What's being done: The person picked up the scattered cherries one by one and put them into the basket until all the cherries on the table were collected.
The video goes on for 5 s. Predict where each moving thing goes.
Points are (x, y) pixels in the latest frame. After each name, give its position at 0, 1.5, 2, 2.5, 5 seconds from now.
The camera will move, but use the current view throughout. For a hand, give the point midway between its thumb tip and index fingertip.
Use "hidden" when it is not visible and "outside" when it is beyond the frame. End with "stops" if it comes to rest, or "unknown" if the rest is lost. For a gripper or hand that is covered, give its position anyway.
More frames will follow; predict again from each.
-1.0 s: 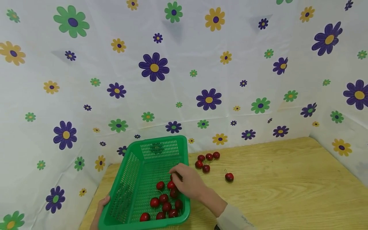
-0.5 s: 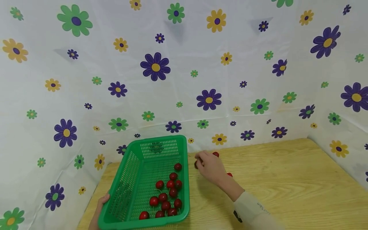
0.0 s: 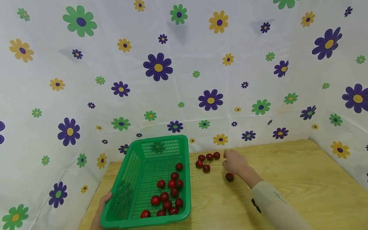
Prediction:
red cherry: (230, 177) (221, 162) (187, 151) (178, 166) (180, 175)
right hand: (216, 158) (212, 151) (183, 144) (171, 157) (179, 152)

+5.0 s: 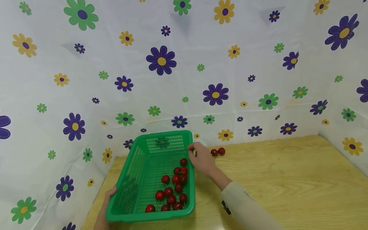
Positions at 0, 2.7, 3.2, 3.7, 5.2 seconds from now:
red cherry: (221, 151) (221, 151) (224, 154) hidden (230, 153)
right hand: (183, 148) (218, 161) (219, 164) unknown

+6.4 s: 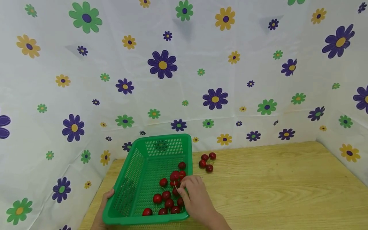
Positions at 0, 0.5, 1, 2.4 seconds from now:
red cherry: (175, 176) (176, 196) stops
right hand: (175, 186) (174, 188) (175, 188) (182, 176)

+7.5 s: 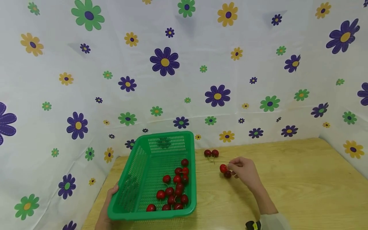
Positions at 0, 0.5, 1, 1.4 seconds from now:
bright red cherry: (223, 169) (222, 167) (217, 163) (204, 168)
right hand: (220, 161) (222, 160) (214, 162) (203, 166)

